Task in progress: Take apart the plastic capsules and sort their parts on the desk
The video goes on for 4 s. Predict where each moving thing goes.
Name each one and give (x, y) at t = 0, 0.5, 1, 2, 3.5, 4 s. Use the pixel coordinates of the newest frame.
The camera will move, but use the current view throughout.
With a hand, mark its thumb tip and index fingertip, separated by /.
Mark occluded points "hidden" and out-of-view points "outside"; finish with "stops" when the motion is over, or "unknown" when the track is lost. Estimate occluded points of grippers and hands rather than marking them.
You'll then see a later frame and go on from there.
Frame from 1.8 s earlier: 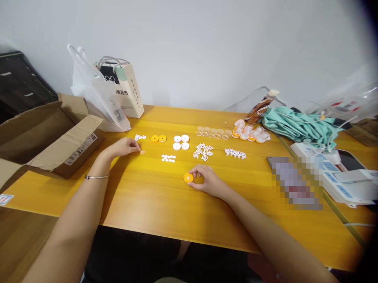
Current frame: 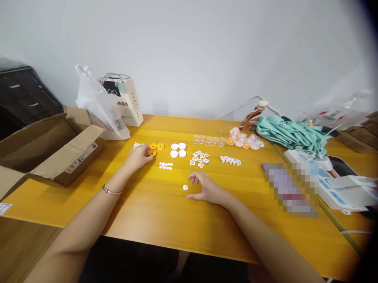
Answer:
small white gear: (185, 187) (185, 187) (185, 187) (135, 144) hidden hidden
left hand: (153, 156)/(151, 152) (155, 153)/(152, 148) (187, 193)/(188, 189) (137, 146)/(137, 145) (179, 189)/(188, 174) (180, 198)/(189, 184)
right hand: (188, 197)/(190, 181) (189, 197)/(190, 182) (189, 197)/(189, 182) (189, 194)/(190, 182) (190, 188)/(190, 183) (195, 179)/(193, 178)

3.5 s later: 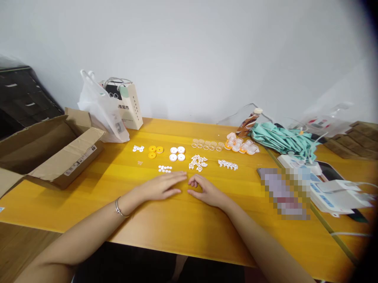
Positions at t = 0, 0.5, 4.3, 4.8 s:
left hand: (179, 192)/(188, 177) (180, 202)/(189, 187) (195, 187)/(207, 179) (187, 187)/(190, 181)
right hand: (190, 191)/(190, 186) (194, 182)/(193, 181) (186, 190)/(186, 180) (185, 190)/(185, 182)

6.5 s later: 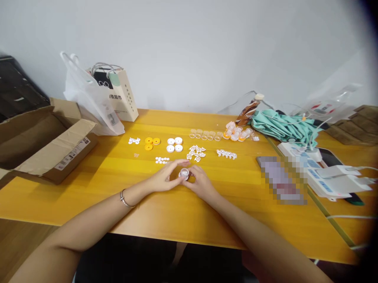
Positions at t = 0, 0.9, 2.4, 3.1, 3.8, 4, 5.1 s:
clear capsule dome: (184, 173) (184, 173) (183, 175) (183, 173) (183, 174) (180, 168) (186, 131)
left hand: (185, 178)/(189, 161) (186, 179)/(188, 162) (185, 184)/(190, 165) (186, 182)/(189, 170) (187, 179)/(186, 173) (184, 168)/(177, 164) (186, 128)/(185, 117)

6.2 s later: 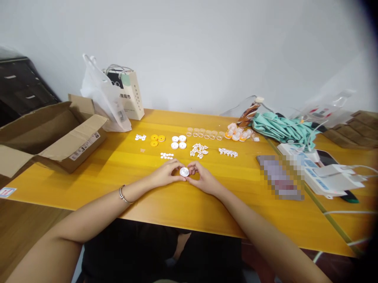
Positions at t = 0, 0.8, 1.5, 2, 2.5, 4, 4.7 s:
white plastic disc: (184, 172) (181, 174) (185, 181) stops
small white plastic hub: (184, 171) (184, 171) (195, 159) (189, 161) (188, 161) (186, 163) (183, 160)
flat white plastic petal: hidden hidden hidden hidden hidden (190, 164) (209, 150)
left hand: (186, 180)/(186, 172) (184, 179)/(180, 174) (188, 190)/(183, 177) (191, 165)/(191, 161) (185, 163)/(191, 157) (186, 165)/(188, 161) (183, 163)/(184, 158)
right hand: (186, 178)/(187, 169) (184, 174)/(182, 172) (196, 161)/(195, 159) (192, 163)/(193, 163) (190, 159)/(188, 157) (190, 161)/(193, 163) (210, 149)/(212, 151)

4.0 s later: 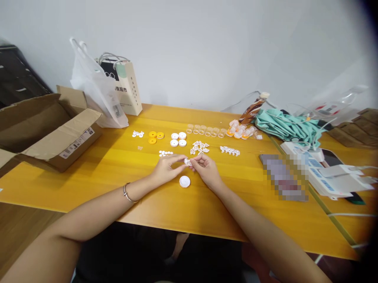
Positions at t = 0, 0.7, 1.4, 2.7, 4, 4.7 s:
small white plastic hub: (187, 162) (183, 159) (186, 163) (186, 161) (188, 163) (181, 155)
flat white plastic petal: (190, 164) (211, 149) (206, 146) hidden hidden hidden
flat white plastic petal: hidden hidden hidden hidden (190, 164) (207, 151)
left hand: (186, 165)/(189, 161) (183, 163)/(184, 157) (186, 167)/(189, 162) (187, 166)/(187, 159) (185, 167)/(190, 161) (182, 158)/(182, 154)
right hand: (190, 160)/(193, 163) (212, 147)/(214, 149) (206, 146)/(208, 145) (190, 168)/(186, 166) (191, 161)/(189, 163) (208, 150)/(207, 151)

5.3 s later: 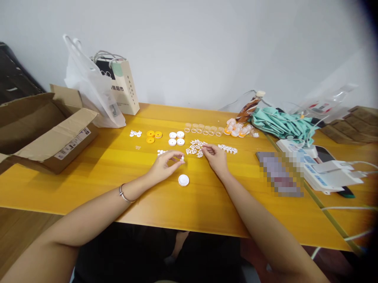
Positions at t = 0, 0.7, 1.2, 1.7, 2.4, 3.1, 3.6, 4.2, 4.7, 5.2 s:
white plastic disc: (184, 180) (184, 180) (184, 180) (184, 180) (184, 180) (184, 180) (184, 175) (172, 134) stops
small white plastic hub: (182, 159) (185, 162) (240, 146) (239, 152) stops
left hand: (183, 162)/(184, 156) (185, 168)/(187, 157) (184, 166)/(187, 158) (183, 167)/(186, 160) (183, 168)/(188, 164) (183, 189)/(183, 175) (182, 180)/(182, 173) (174, 136)/(170, 134) (182, 156)/(182, 153) (184, 175)/(182, 173)
right hand: (202, 147)/(202, 147) (185, 164)/(185, 162) (240, 145)/(242, 144) (245, 146)/(244, 149) (189, 154)/(184, 149) (187, 183)/(187, 166) (184, 183)/(185, 175) (184, 182)/(185, 173) (183, 182)/(185, 172) (182, 180)/(186, 173)

